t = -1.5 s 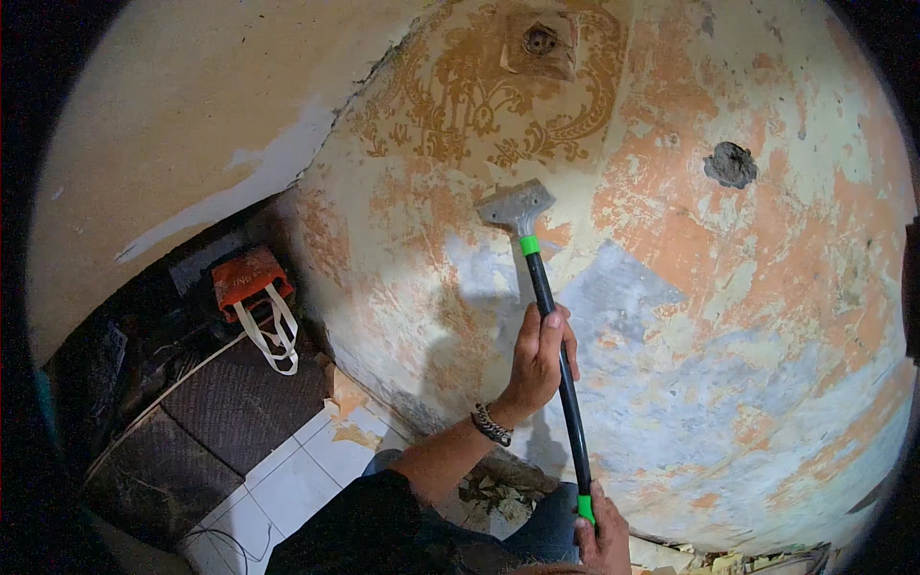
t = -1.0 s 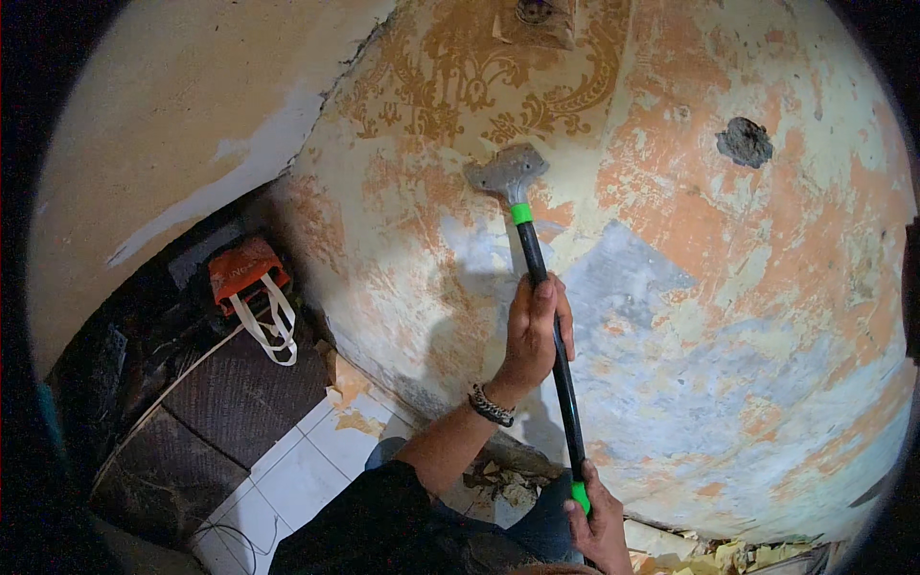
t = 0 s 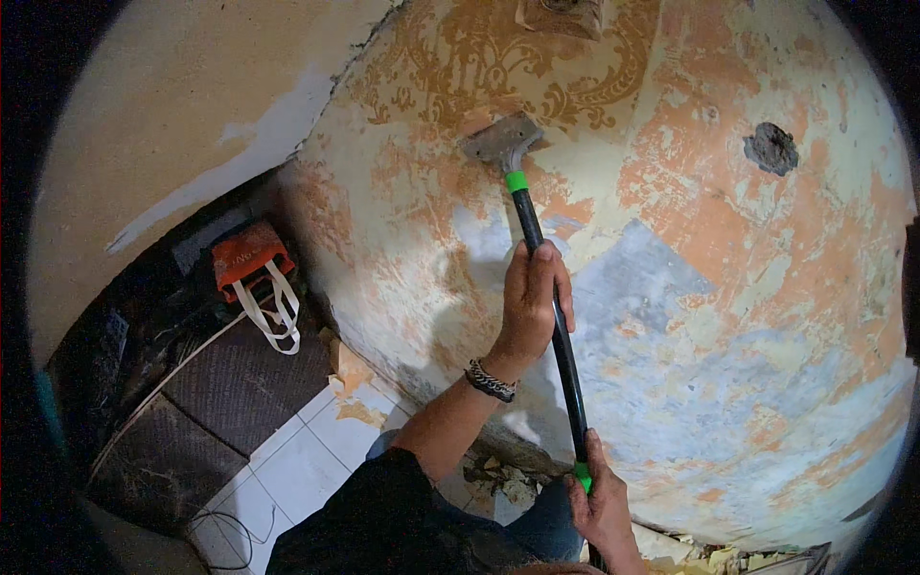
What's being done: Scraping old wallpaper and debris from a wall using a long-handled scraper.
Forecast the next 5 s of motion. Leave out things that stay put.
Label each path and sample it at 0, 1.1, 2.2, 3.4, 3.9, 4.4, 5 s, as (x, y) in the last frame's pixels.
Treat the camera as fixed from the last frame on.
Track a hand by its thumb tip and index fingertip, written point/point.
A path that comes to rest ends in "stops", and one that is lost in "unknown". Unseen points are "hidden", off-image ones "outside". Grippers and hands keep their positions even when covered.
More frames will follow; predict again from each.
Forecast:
long-handled black and green scraper: (566, 367) (583, 394) (549, 344) (480, 278) (479, 308) (469, 330) (486, 379)
torn patterned wallpaper strip: hidden hidden (411, 125) (411, 125) (411, 125) (411, 125) (369, 66)
left hand: (542, 241)/(561, 280) (566, 265)/(588, 297) (504, 196)/(524, 227) (403, 123)/(419, 146) (408, 149)/(424, 171) (451, 153)/(383, 109) (381, 86)/(369, 73)
right hand: (576, 483)/(598, 436) (581, 521)/(587, 478) (570, 446)/(587, 384) (477, 307)/(487, 259) (471, 334)/(481, 282) (482, 373)/(486, 331) (515, 485)/(519, 439)

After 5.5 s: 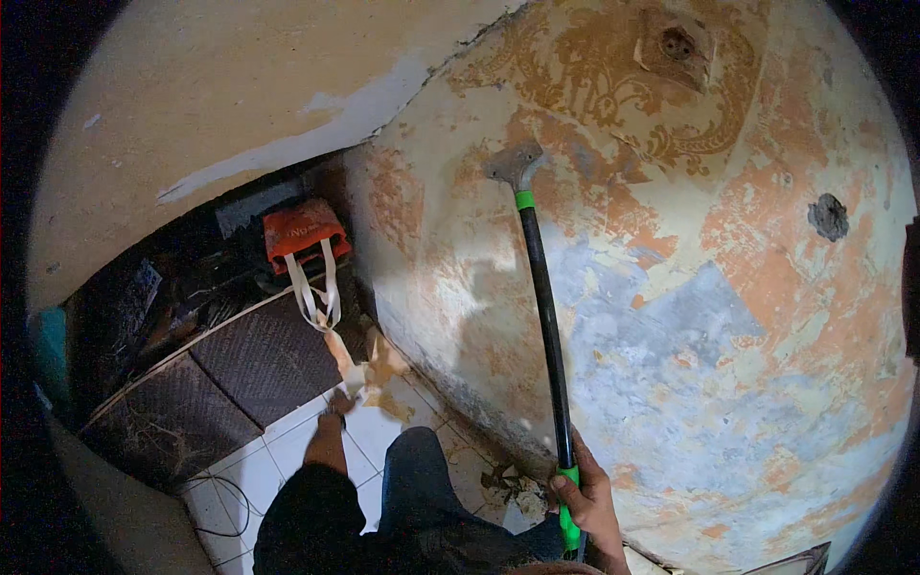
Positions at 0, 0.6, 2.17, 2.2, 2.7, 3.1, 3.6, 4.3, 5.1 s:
long-handled black and green scraper: (555, 367) (557, 360) (541, 321) (535, 312) (502, 302) (501, 298) (486, 301) (498, 312) (479, 304)
left hand: (398, 392)/(380, 380) (523, 267)/(526, 248) (505, 187)/(517, 200) (494, 178)/(506, 189) (462, 170)/(472, 180) (459, 166)/(470, 175) (454, 169)/(465, 175) (466, 168)/(475, 178) (448, 172)/(460, 186)
right hand: (574, 479)/(589, 436) (557, 441)/(567, 402) (540, 360)/(547, 325) (534, 344)/(540, 311) (514, 375)/(526, 331) (506, 362)/(518, 321) (492, 362)/(504, 328) (501, 371)/(512, 337) (487, 365)/(498, 336)

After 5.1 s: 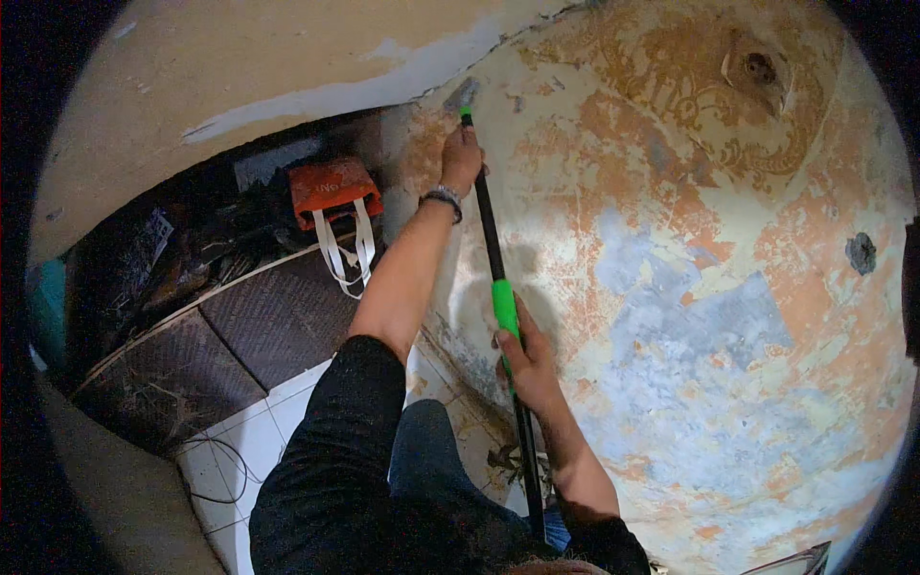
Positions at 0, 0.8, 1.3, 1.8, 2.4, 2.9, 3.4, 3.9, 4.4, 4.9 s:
long-handled black and green scraper: (499, 273) (511, 301) (584, 308) (588, 305) (589, 303) (555, 268) (574, 279) (565, 270) (610, 303) (613, 282)
left hand: (476, 128)/(486, 144) (475, 159)/(470, 150) (584, 152)/(570, 120) (579, 151)/(573, 124) (583, 142)/(577, 117) (555, 122)/(540, 95) (565, 118)/(555, 93) (558, 116)/(546, 88) (598, 145)/(575, 102) (605, 121)/(595, 96)
right hand: (508, 340)/(517, 309) (513, 361)/(526, 323) (581, 417)/(594, 373) (576, 411)/(591, 371) (575, 392)/(588, 353) (556, 361)/(571, 321) (566, 369)/(587, 325) (560, 356)/(581, 310) (598, 401)/(617, 353) (607, 375)/(625, 329)

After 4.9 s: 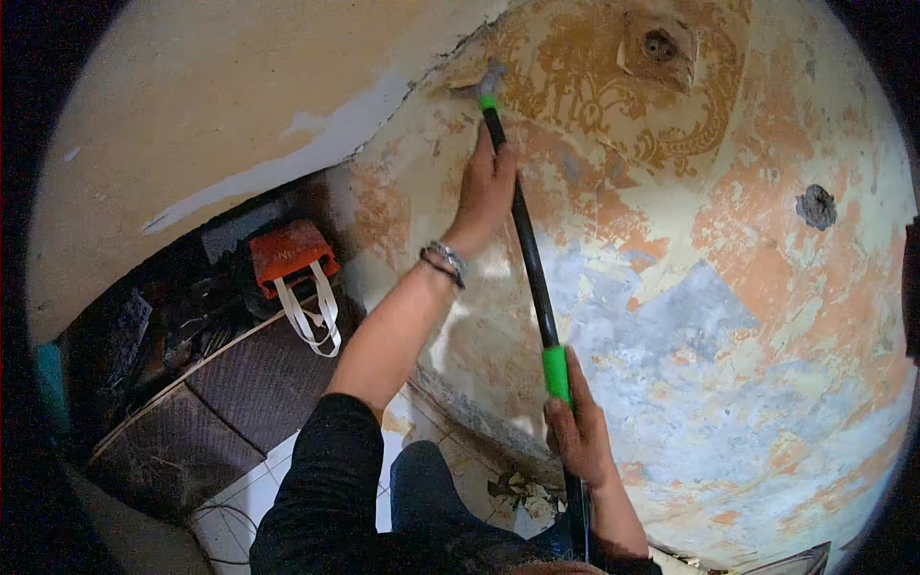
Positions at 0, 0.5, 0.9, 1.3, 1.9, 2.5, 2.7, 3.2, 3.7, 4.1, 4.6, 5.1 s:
long-handled black and green scraper: (543, 305) (534, 284) (546, 290) (628, 326) (606, 322) (618, 324) (602, 338) (517, 356) (495, 315) (475, 362) (618, 400) (709, 430)
small wallpaper scrap: (463, 75) (463, 75) (463, 75) (486, 56) (406, 219) hidden hidden hidden hidden hidden hidden hidden
left hand: (509, 145)/(498, 121) (499, 119)/(495, 102) (489, 119)/(465, 106) (467, 84)/(449, 50) (403, 184)/(389, 163) (485, 138)/(448, 103) (478, 182)/(444, 149) (522, 385)/(504, 338) (503, 307)/(473, 270) (490, 359)/(462, 328) (628, 306)/(609, 261) (733, 347)/(727, 334)
right hand: (556, 397)/(567, 348) (549, 378)/(563, 327) (562, 380)/(573, 332) (654, 446)/(665, 405) (646, 435)/(653, 401) (649, 433)/(652, 405) (623, 455)/(626, 425) (536, 462)/(545, 417) (510, 394)/(518, 350) (527, 489)/(530, 454) (609, 564)/(610, 541) outside

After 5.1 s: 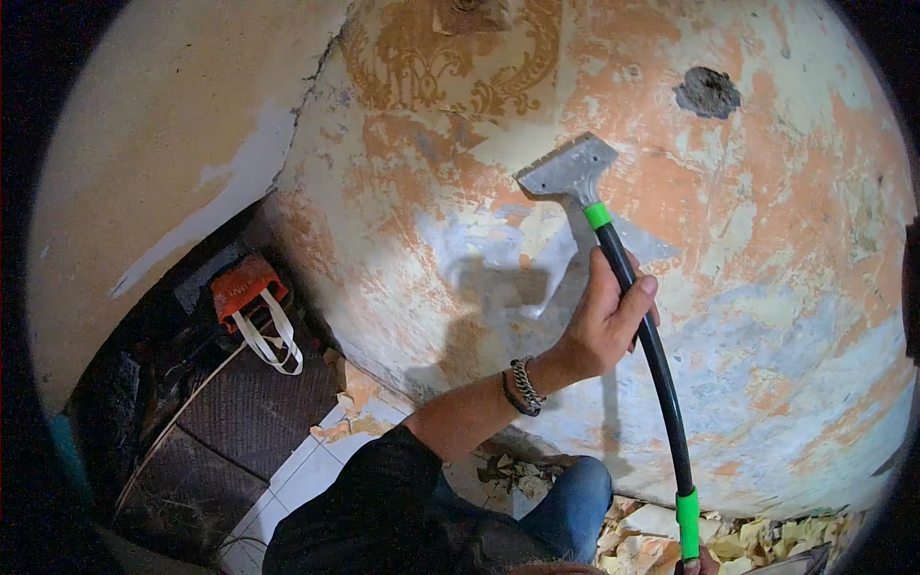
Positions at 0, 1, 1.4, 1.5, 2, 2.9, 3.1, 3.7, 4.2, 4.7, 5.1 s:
long-handled black and green scraper: (663, 381) (591, 370) (596, 376) (597, 375) (604, 383) (587, 326) (596, 347) (605, 318) (663, 387) (675, 380) (719, 331)
cream-backed wallpaper piece: hidden hidden hidden hidden hidden (473, 69) (473, 69) (473, 69) (473, 69) (473, 69) (491, 89)
left hand: (647, 282)/(641, 269) (592, 254)/(587, 260) (599, 269)/(596, 266) (601, 268)/(596, 266) (615, 271)/(610, 269) (555, 185)/(555, 199) (569, 211)/(566, 219) (564, 181)/(559, 186) (540, 200)/(567, 195) (519, 133)/(486, 103) (478, 73)/(473, 69)
right hand: (688, 561)/(686, 546) (598, 532)/(600, 520) (592, 534)/(593, 526) (595, 534)/(593, 525) (591, 525)/(596, 517) (619, 503)/(619, 503) (627, 512)/(625, 507) (635, 494)/(655, 473) outside/(616, 572) (690, 549)/(684, 553) (768, 528)/(775, 513)

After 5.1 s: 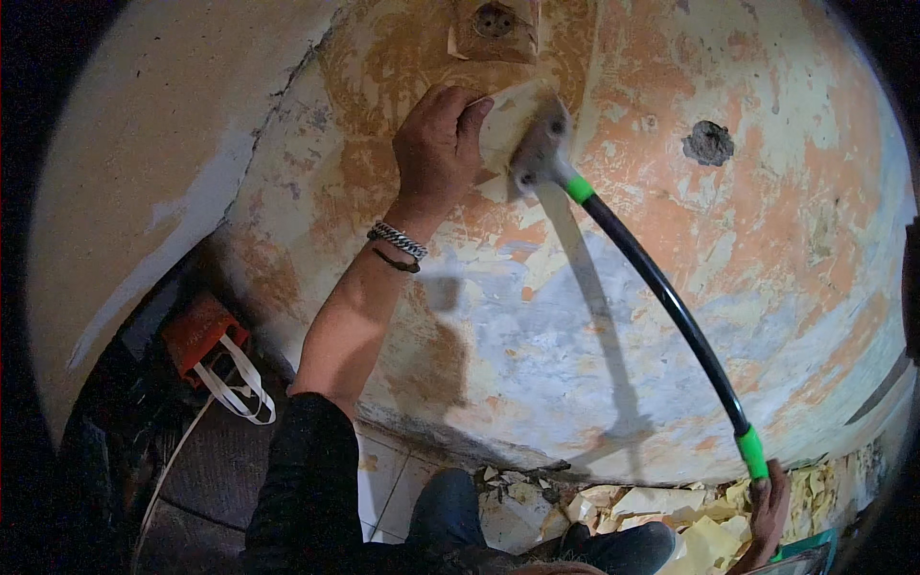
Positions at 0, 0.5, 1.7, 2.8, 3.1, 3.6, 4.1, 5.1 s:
long-handled black and green scraper: (690, 328) (677, 306) (631, 323) (564, 315) (520, 277) (577, 386) (660, 338) (634, 343)
cream-backed wallpaper piece: (506, 122) (303, 121) hidden hidden hidden hidden hidden hidden
large brown patterned wallpaper piece: hidden (382, 86) (382, 86) (382, 86) (382, 86) (382, 86) (359, 74) hidden
left hand: (484, 101)/(476, 96) (304, 137)/(307, 129) (618, 289)/(595, 294) (510, 248)/(502, 251) (441, 192)/(442, 191) (463, 247)/(422, 195) (402, 98)/(401, 73) (558, 384)/(560, 343)
right hand: (766, 481)/(767, 469) (776, 458)/(776, 457) (717, 460)/(725, 452) (651, 445)/(655, 446) (604, 382)/(620, 382) (666, 483)/(672, 479) (707, 489)/(707, 480) (709, 482)/(712, 483)

